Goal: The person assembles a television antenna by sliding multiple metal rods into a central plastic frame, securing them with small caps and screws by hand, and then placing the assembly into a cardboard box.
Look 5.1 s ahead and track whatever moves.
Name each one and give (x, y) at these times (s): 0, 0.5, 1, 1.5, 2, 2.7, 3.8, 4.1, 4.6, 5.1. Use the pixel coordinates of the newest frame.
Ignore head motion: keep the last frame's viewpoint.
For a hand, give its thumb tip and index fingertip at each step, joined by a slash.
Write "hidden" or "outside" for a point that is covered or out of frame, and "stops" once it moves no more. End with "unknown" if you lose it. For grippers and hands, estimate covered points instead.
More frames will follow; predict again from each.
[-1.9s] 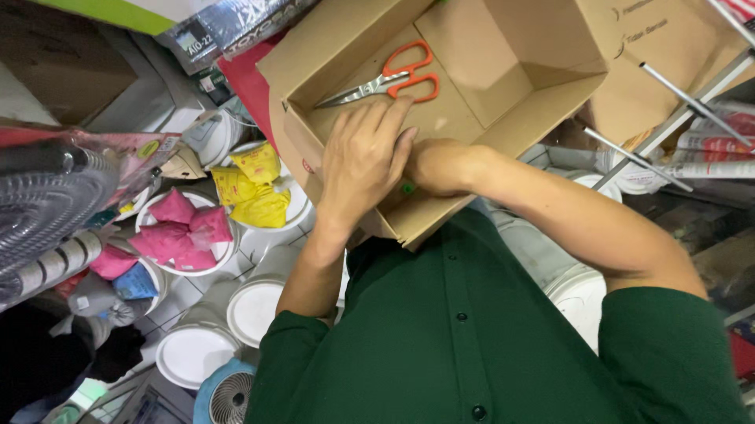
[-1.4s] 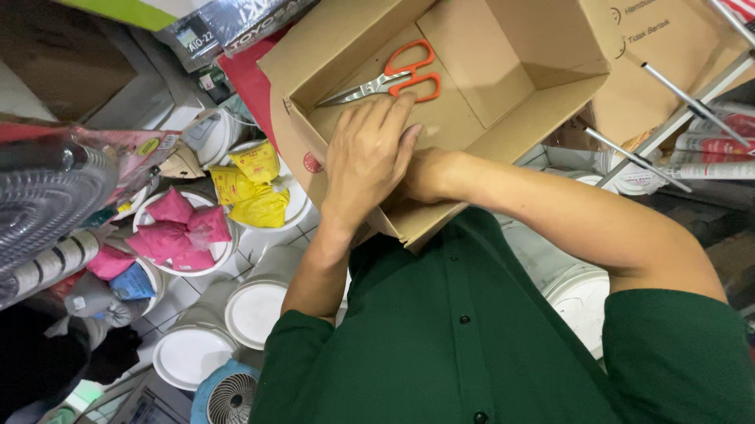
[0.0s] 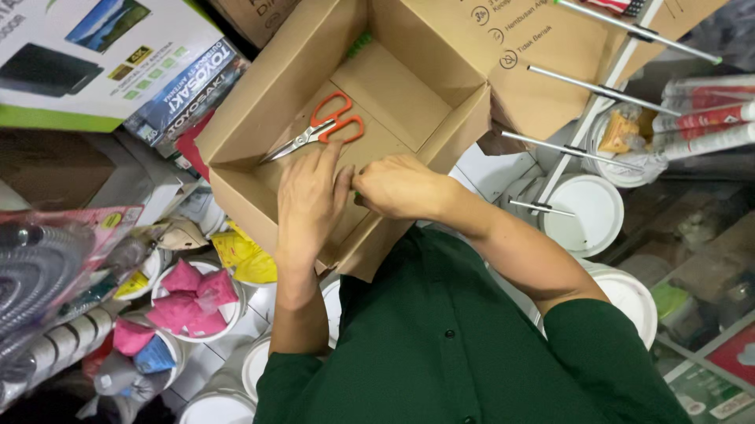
open cardboard box: (348, 135) (345, 144) (339, 132) (340, 133) (342, 131) (337, 137) (394, 118) stops
metal TV antenna with cross rods: (602, 94) (602, 94) (602, 94) (602, 94) (602, 94) (602, 94) (602, 94) (602, 94) (634, 95) (625, 95)
small green end cap: hidden hidden hidden hidden hidden hidden (607, 179) (640, 136) hidden hidden
left hand: (349, 169)/(340, 138) (329, 166)/(312, 139) (331, 169)/(316, 136) (331, 169)/(318, 145) (337, 168)/(324, 142) (328, 164)/(315, 132) (605, 183)/(606, 174) (634, 141)/(645, 129) (654, 91)/(664, 76) (647, 91)/(653, 78)
right hand: (364, 203)/(373, 190) (374, 72)/(363, 48) (355, 63)/(360, 31) (350, 63)/(357, 42) (348, 67)/(348, 49) (364, 72)/(356, 68) (667, 145)/(666, 138) (716, 134)/(716, 123) (699, 121)/(694, 118) (700, 117)/(694, 114)

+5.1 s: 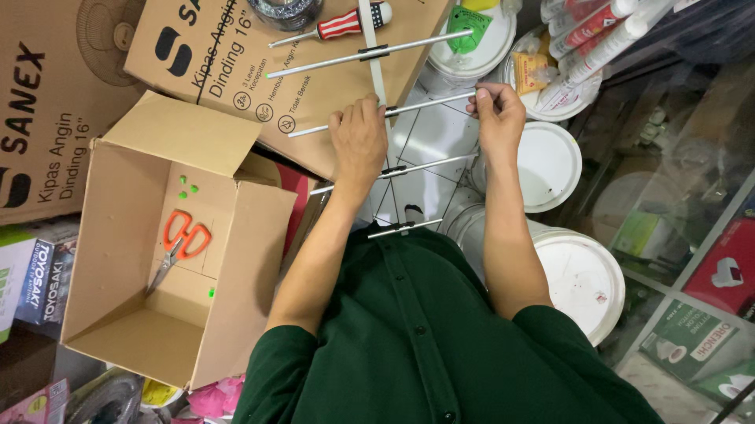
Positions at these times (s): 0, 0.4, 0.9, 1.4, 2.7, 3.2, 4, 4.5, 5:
small green end cap: (478, 93) (479, 93) (477, 94) (474, 96) (460, 94) stops
left hand: (384, 109)/(376, 99) (386, 109)/(379, 100) (386, 110)/(380, 102) (380, 108)/(375, 100) (281, 143)/(278, 137) (280, 141)/(278, 134) (282, 144)/(282, 135) (275, 135)/(303, 116) (278, 133)/(304, 135)
right hand: (481, 90)/(477, 88) (474, 100)/(477, 88) (445, 97)/(469, 80) (449, 102)/(473, 84) (377, 157)/(387, 126) stops

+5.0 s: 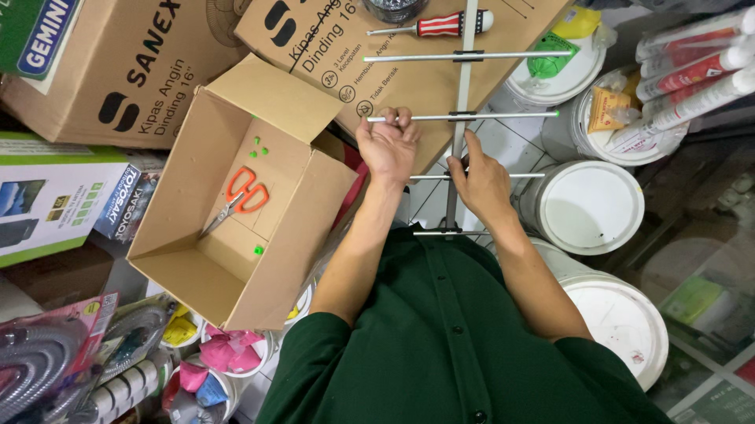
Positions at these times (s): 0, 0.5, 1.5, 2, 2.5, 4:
open cardboard box: (236, 198) (236, 198) (236, 198) (247, 207) (241, 200) (270, 206)
metal TV antenna with cross rods: (461, 115) (460, 115) (423, 90) stops
left hand: (365, 115)/(390, 122) (355, 134)/(389, 118) (256, 310)/(240, 282) (159, 260)/(137, 243) (145, 260)/(129, 237) (339, 233)/(357, 231)
right hand: (450, 160)/(467, 131) (451, 165)/(466, 136) (301, 241)/(292, 221) (215, 179)/(194, 160) (246, 152)/(249, 134) (355, 288)/(339, 273)

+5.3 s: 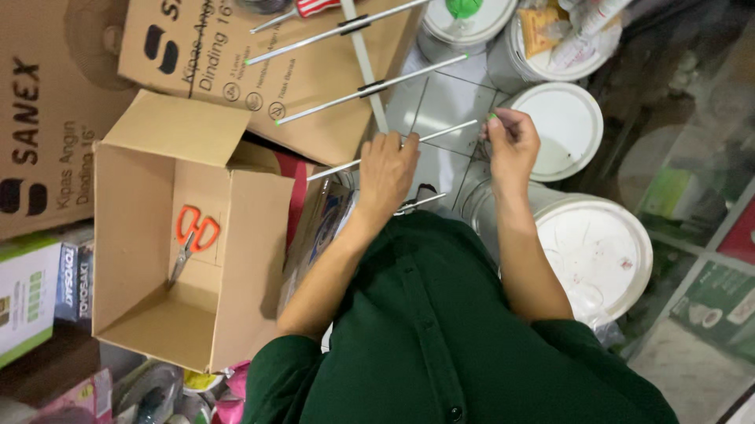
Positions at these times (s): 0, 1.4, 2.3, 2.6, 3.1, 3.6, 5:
small green end cap: (491, 117) (482, 118) (468, 118) stops
left hand: (418, 154)/(417, 137) (403, 153)/(384, 151) (399, 151)/(380, 148) (379, 160)/(387, 155) (368, 171)/(374, 162) (374, 172)/(385, 172) (292, 177)/(300, 176)
right hand: (493, 120)/(496, 114) (482, 120)/(485, 114) (462, 129)/(487, 107) (404, 176)/(403, 163) (375, 191)/(372, 178) (382, 180)/(374, 168) (334, 166)/(331, 161)

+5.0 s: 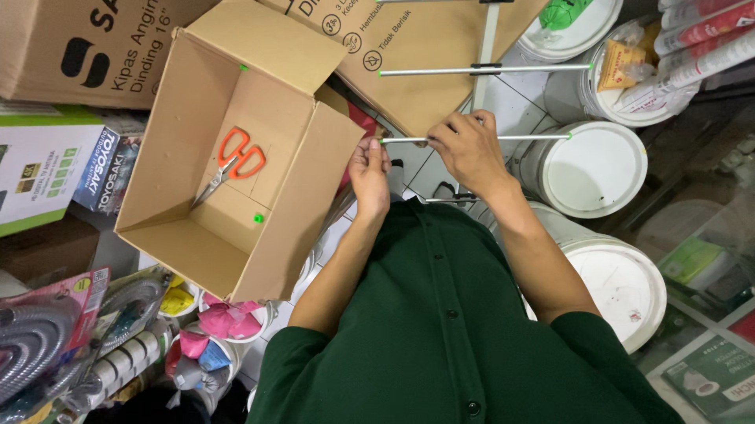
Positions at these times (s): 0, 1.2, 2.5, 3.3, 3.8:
metal TV antenna with cross rods: (485, 69) (484, 71) (483, 66) (468, 83) (468, 83)
left hand: (373, 141)/(379, 142) (373, 140)/(385, 139) (388, 167)/(391, 158) (441, 199)/(431, 159) (423, 215)/(417, 186)
right hand: (431, 144)/(433, 138) (431, 146)/(433, 142) (467, 136)/(471, 124) (447, 208)/(448, 191) (426, 217)/(425, 207)

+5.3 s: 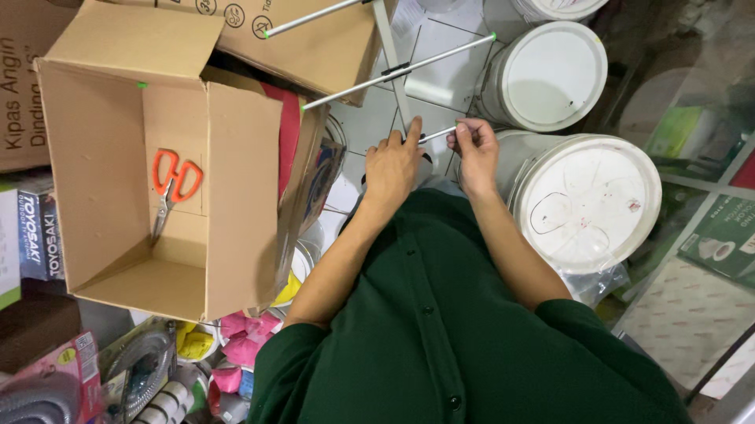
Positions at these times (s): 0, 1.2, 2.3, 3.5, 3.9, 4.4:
open cardboard box: (165, 177) (165, 177) (165, 177) (184, 193) stops
metal TV antenna with cross rods: (392, 65) (395, 62) (96, 59) stops
small green end cap: (459, 127) (457, 126) (429, 127) hidden hidden hidden
left hand: (422, 153)/(417, 117) (423, 141)/(419, 136) (346, 175)/(333, 151) (47, 283)/(5, 268) (47, 282)/(10, 262) (43, 281)/(2, 260)
right hand: (460, 126)/(459, 123) (459, 123)/(443, 132) (458, 113)/(446, 113) (98, 144)/(83, 105) (99, 137)/(97, 101) (120, 142)/(110, 112)

